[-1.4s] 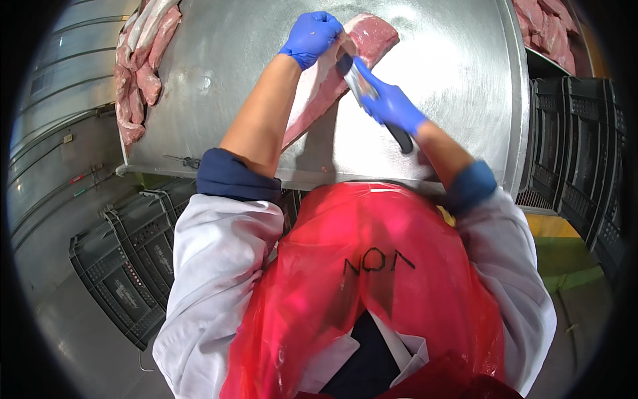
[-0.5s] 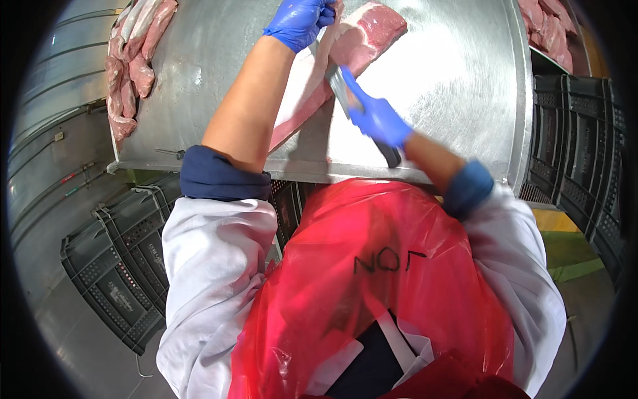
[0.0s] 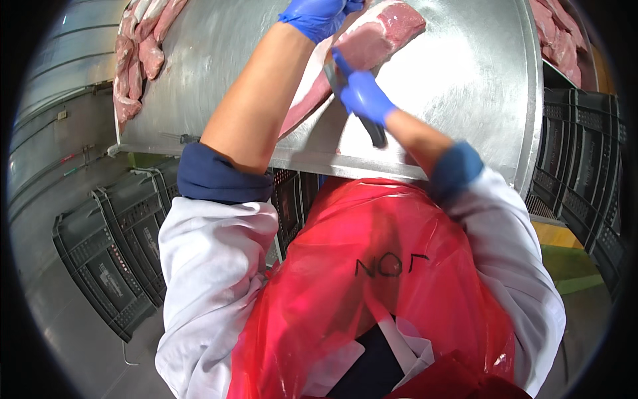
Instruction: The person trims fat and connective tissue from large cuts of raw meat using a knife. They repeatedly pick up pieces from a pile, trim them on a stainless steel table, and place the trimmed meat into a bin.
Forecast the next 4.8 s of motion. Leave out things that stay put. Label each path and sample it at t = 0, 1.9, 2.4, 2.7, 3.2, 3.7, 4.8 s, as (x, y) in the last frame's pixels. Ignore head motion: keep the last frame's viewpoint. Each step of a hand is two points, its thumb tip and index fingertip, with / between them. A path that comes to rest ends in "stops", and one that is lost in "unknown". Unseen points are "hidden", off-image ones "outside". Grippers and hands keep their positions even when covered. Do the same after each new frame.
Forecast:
large black-handled knife: (347, 98) (273, 118) (258, 153) (241, 157) (422, 126) (420, 97) (457, 82)
long pink pork loin: (341, 62) hidden hidden (317, 65) (317, 65) (317, 65) (321, 82)
right hand: (341, 89)/(337, 52) (271, 126)/(266, 100) (253, 147)/(251, 126) (245, 154)/(232, 120) (418, 146)/(429, 101) (420, 110)/(436, 74) (448, 103)/(471, 66)

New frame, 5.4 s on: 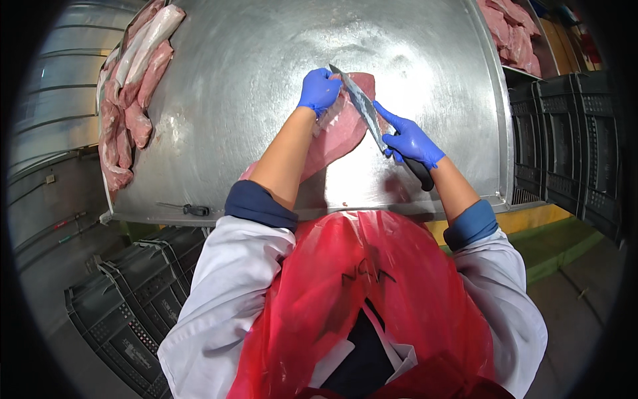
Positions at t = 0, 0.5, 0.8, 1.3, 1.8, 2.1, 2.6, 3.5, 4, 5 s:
large black-handled knife: (377, 130) (371, 113) (397, 99) (366, 111) (362, 91) (361, 96) (339, 159) (282, 165) (266, 219) (342, 173)
long pink pork loin: (321, 138) (318, 138) (320, 133) (315, 135) (314, 136) (314, 131) (312, 137) (289, 168) (284, 167) (284, 155)
thin strip of meat trimming: hidden hidden hidden (332, 96) (338, 84) (342, 78) (336, 80) (241, 171) (147, 299) hidden
left hand: (340, 77)/(335, 84) (344, 42)/(339, 47) (342, 78)/(329, 85) (339, 72)/(332, 76) (360, 55)/(350, 56) (370, 48)/(363, 48) (377, 28)/(369, 33) (170, 80)/(168, 58) (81, 307)/(73, 289) (294, 160)/(278, 133)
right hand: (381, 128)/(371, 98) (379, 115)/(370, 86) (394, 106)/(399, 76) (374, 115)/(360, 84) (361, 101)/(354, 74) (356, 99)/(354, 72) (341, 158)/(337, 123) (279, 173)/(280, 142) (256, 212)/(255, 189) (354, 187)/(341, 154)

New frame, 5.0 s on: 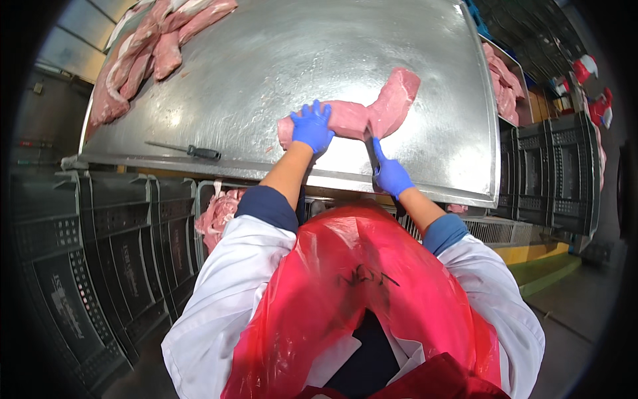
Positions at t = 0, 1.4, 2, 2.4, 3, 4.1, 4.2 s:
large black-handled knife: (373, 155) (483, 198) (488, 188) (450, 138) (365, 99) stops
long pink pork loin: (334, 120) (418, 112) (536, 48) hidden hidden hidden hidden
left hand: (331, 133)/(324, 106) (396, 117)/(384, 99) (513, 61)/(496, 39) (319, 97)/(303, 84) (187, 67)/(164, 69) (186, 27)/(177, 20) (185, 29)/(174, 23)
right hand: (380, 169)/(377, 137) (479, 212)/(488, 192) (485, 203)/(495, 185) (452, 154)/(456, 130) (369, 112)/(370, 88) (366, 120)/(376, 100) (364, 119)/(374, 100)

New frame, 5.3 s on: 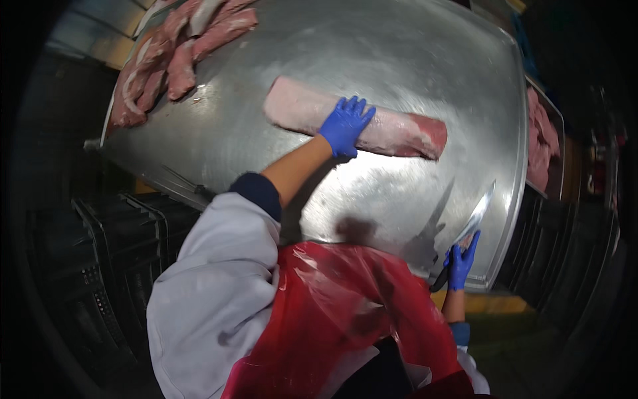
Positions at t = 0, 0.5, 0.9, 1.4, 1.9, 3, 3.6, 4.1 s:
large black-handled knife: (466, 236) (471, 265) (478, 269) (503, 247) (480, 239) (436, 122) (432, 124) (425, 126)
pork loin with white fat cap: (355, 122) (393, 140) (403, 153) (398, 184) (371, 142) (387, 145) stops
left hand: (359, 151)/(373, 114) (400, 133)/(397, 126) (415, 163)/(404, 128) (382, 187)/(409, 158) (386, 128)/(379, 102) (412, 126)/(408, 95) (410, 128)/(410, 95) (409, 116)/(407, 86)
right hand: (454, 246)/(476, 231) (462, 273)/(482, 260) (471, 276)/(489, 267) (497, 252)/(515, 244) (472, 247)/(486, 233) (433, 119)/(449, 100) (431, 120)/(442, 101) (423, 129)/(431, 105)

